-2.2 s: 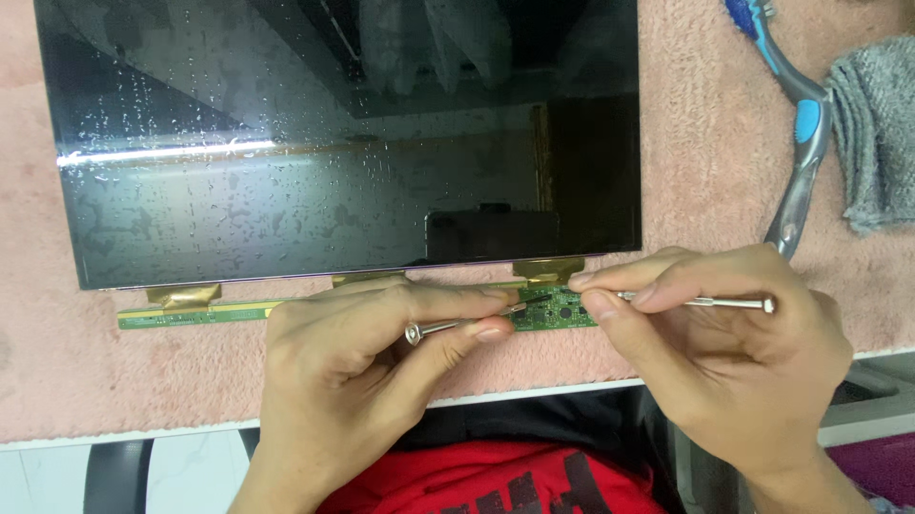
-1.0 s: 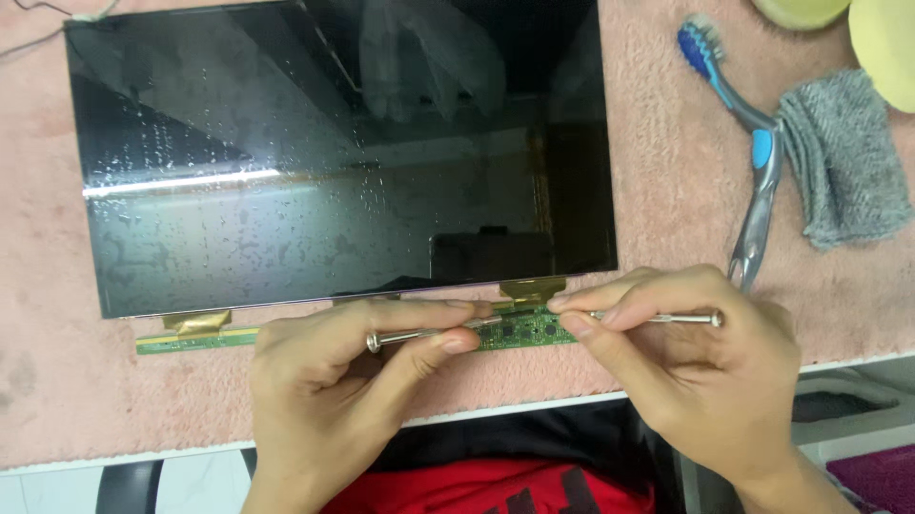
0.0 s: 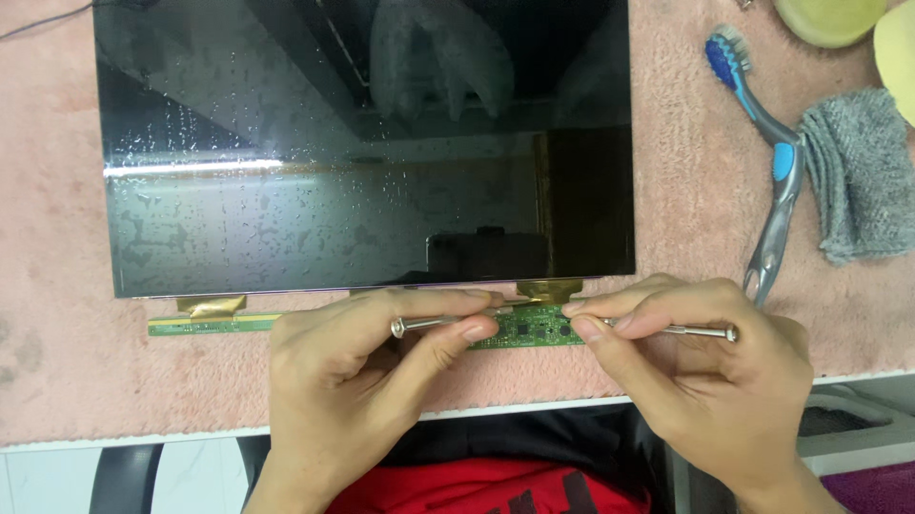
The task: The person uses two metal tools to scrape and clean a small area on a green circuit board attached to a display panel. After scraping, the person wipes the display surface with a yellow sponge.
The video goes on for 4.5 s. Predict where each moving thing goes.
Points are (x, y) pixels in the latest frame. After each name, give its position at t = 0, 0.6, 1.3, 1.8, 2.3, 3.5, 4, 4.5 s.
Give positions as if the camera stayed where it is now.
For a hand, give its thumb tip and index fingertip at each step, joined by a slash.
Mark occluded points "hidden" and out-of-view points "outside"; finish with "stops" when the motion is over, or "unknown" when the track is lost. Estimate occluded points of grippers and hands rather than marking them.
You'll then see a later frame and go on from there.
silver precision screwdriver: (465, 314) (440, 304) (448, 303) (449, 303) (448, 304) (484, 340) stops
silver precision screwdriver: (646, 326) (639, 328) (625, 338) (627, 337) (645, 329) (651, 340) stops
left hand: (488, 327)/(482, 308) (467, 308)/(465, 286) (471, 303)/(467, 285) (470, 307)/(468, 287) (471, 307)/(466, 286) (503, 353)/(508, 338) (505, 350)/(503, 330) (504, 347)/(503, 332)
right hand: (584, 325)/(621, 326) (576, 319)/(615, 325) (564, 331)/(600, 335) (562, 328)/(596, 334) (574, 318)/(618, 323) (580, 340)/(615, 346) stops

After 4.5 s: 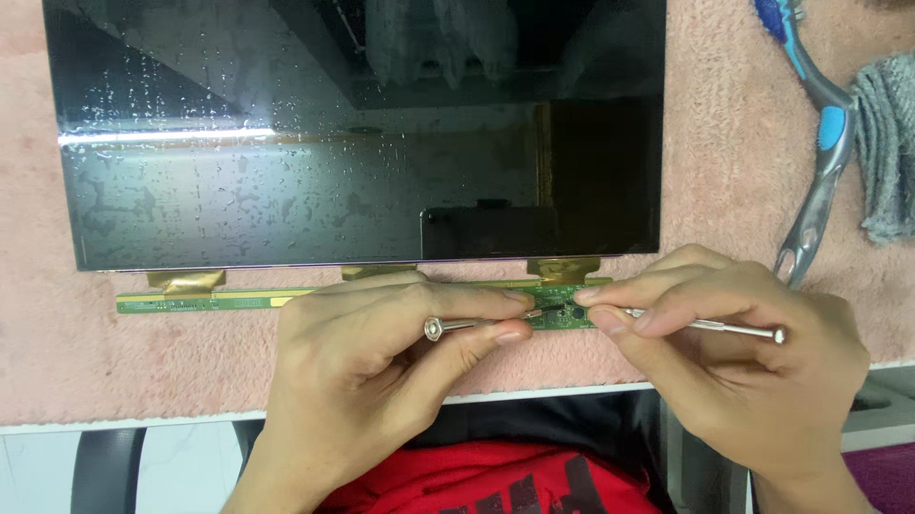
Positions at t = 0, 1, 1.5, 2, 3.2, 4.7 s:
left hand: (514, 334)/(513, 316) (515, 334)/(511, 319) (514, 333)/(510, 318) (512, 331)/(509, 320) (513, 330)/(509, 324) (514, 333)/(485, 349)
right hand: (598, 325)/(636, 328) (590, 323)/(635, 342) (585, 327)/(626, 336) (590, 327)/(628, 337) (590, 325)/(629, 337) (596, 320)/(626, 347)

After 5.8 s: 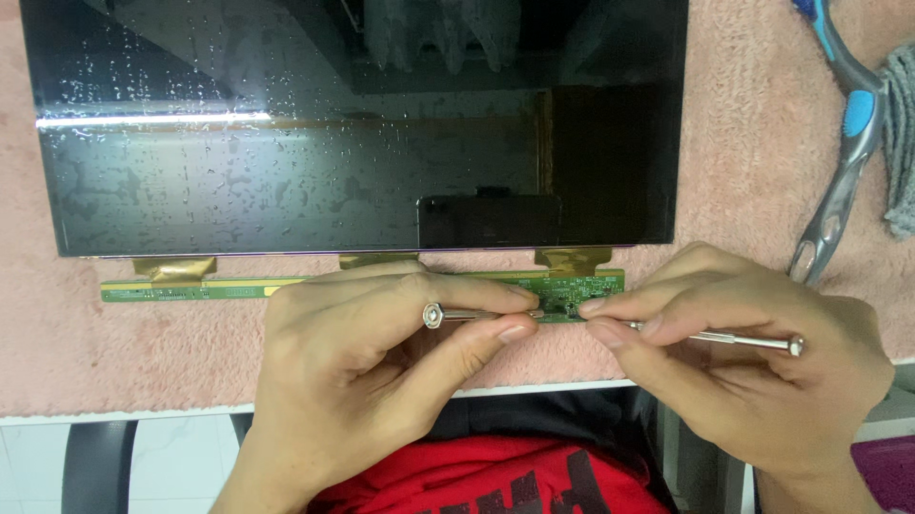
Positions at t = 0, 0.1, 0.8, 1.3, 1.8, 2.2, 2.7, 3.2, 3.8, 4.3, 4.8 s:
silver precision screwdriver: (493, 316) (492, 315) (496, 326) (516, 364) (517, 327) (522, 323) stops
silver precision screwdriver: (686, 333) (683, 335) (696, 328) (809, 288) (721, 305) (702, 302) (697, 300) (713, 294) (705, 303) (701, 299) (709, 300)
left hand: (522, 329)/(509, 316) (521, 327)/(494, 336) (527, 337)/(525, 319) (546, 382)/(559, 350) (544, 326)/(546, 309) stops
right hand: (594, 329)/(639, 333) (602, 323)/(637, 338) (600, 323)/(644, 333) (720, 274)/(772, 281) (640, 306)/(687, 290) (628, 306)/(675, 295) (624, 301)/(667, 294) (636, 290)/(685, 289) (630, 292)/(675, 293) stops

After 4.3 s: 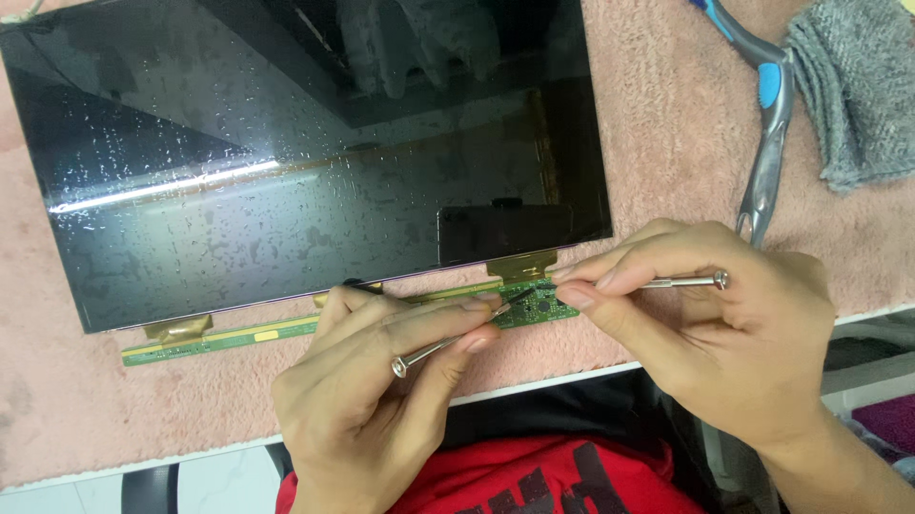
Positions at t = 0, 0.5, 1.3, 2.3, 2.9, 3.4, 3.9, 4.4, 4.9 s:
silver precision screwdriver: (633, 284) (638, 284) (648, 287) (643, 294) (637, 295) (649, 284) (654, 292) stops
right hand: (568, 287)/(604, 283) (571, 284)/(608, 283) (577, 287)/(616, 288) (571, 297)/(614, 300) (565, 307)/(597, 306) (581, 294)/(615, 287) (586, 299)/(615, 290) (576, 306)/(613, 298) (581, 308)/(618, 303)

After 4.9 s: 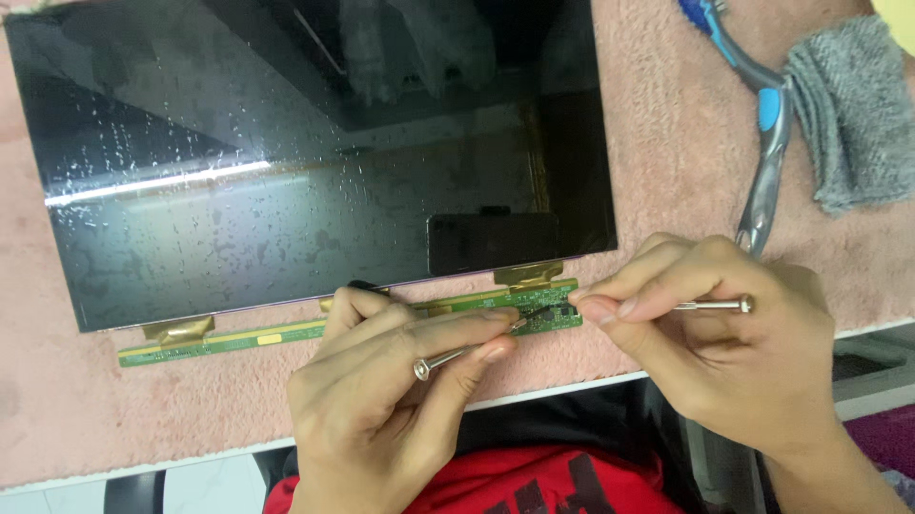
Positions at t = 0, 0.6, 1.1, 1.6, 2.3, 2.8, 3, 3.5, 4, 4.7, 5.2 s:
silver precision screwdriver: (655, 306) (655, 300) (658, 293) (652, 295) (658, 293) (658, 295) (657, 294) (657, 295) (674, 289) (660, 295) (667, 292)
right hand: (586, 319)/(625, 315) (590, 314)/(627, 309) (589, 300)/(629, 298) (584, 302)/(623, 300) (588, 303)/(628, 302) (589, 303)/(626, 301) (586, 300)/(623, 297) (585, 301)/(621, 302) (598, 295)/(641, 293) (588, 303)/(626, 304) (597, 294)/(638, 296)

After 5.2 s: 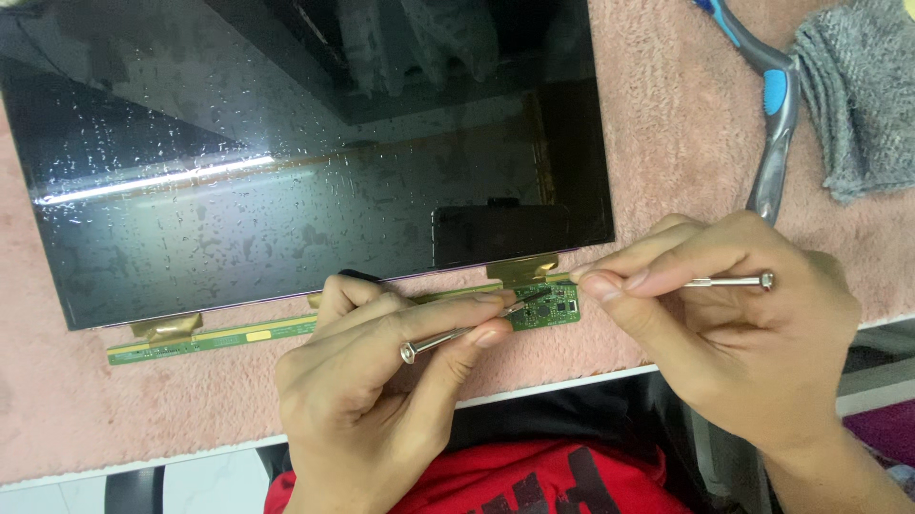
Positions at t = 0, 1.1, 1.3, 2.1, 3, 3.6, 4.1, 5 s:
right hand: (591, 286)/(634, 288) (595, 293)/(633, 298) (593, 297)/(629, 298) (594, 298)/(632, 307) (574, 302)/(611, 308) (586, 304)/(630, 312) (583, 306)/(617, 311) (583, 306)/(619, 307)

